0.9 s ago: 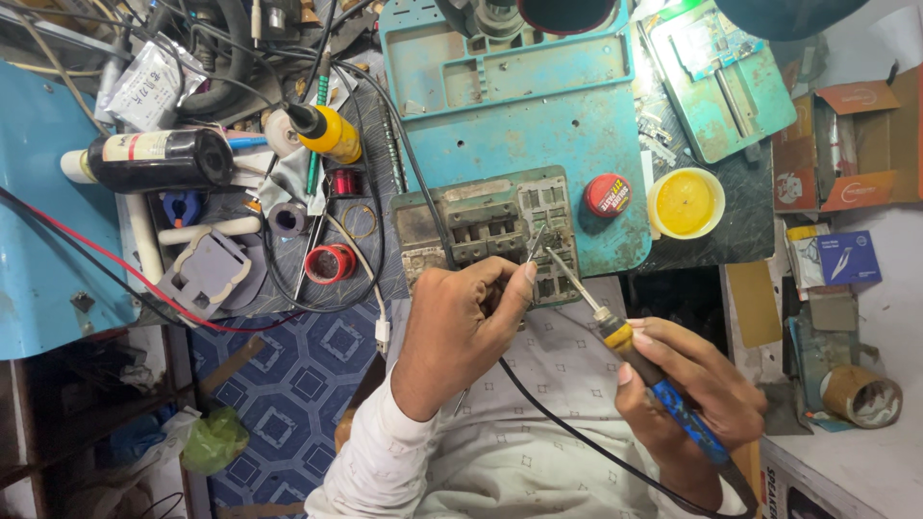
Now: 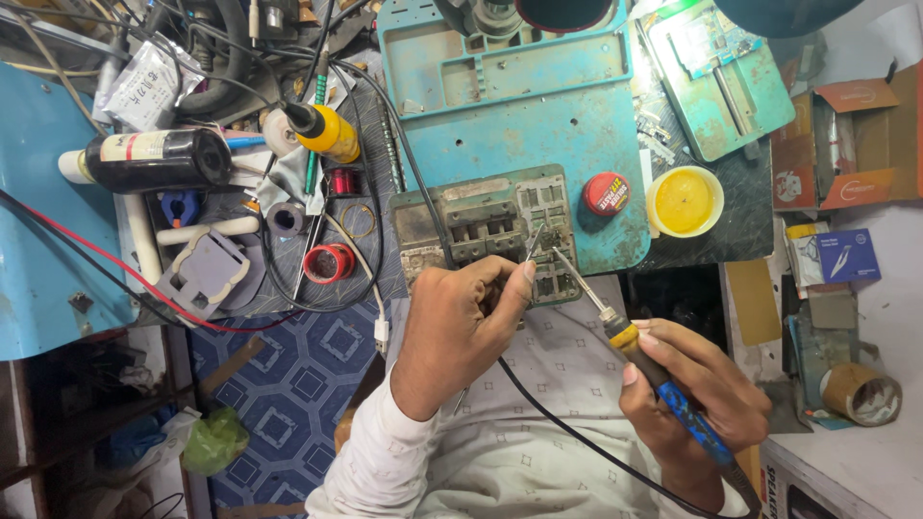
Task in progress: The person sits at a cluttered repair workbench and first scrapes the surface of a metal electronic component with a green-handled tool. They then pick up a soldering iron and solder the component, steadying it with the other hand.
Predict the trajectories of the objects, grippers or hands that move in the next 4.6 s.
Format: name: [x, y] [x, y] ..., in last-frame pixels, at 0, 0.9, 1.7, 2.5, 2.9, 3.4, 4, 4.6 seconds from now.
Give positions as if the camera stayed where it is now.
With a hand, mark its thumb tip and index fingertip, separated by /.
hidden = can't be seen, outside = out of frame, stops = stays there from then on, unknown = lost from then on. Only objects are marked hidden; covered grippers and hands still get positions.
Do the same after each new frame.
soldering iron with blue and yellow handle: [648, 366] [638, 362] [637, 366] [633, 354] [631, 356] [643, 362] [640, 356] [641, 364]
right hand: [636, 364]/[649, 334] [625, 363]/[639, 333] [625, 365]/[639, 335] [617, 358]/[632, 327] [616, 358]/[633, 327] [627, 361]/[644, 333] stops

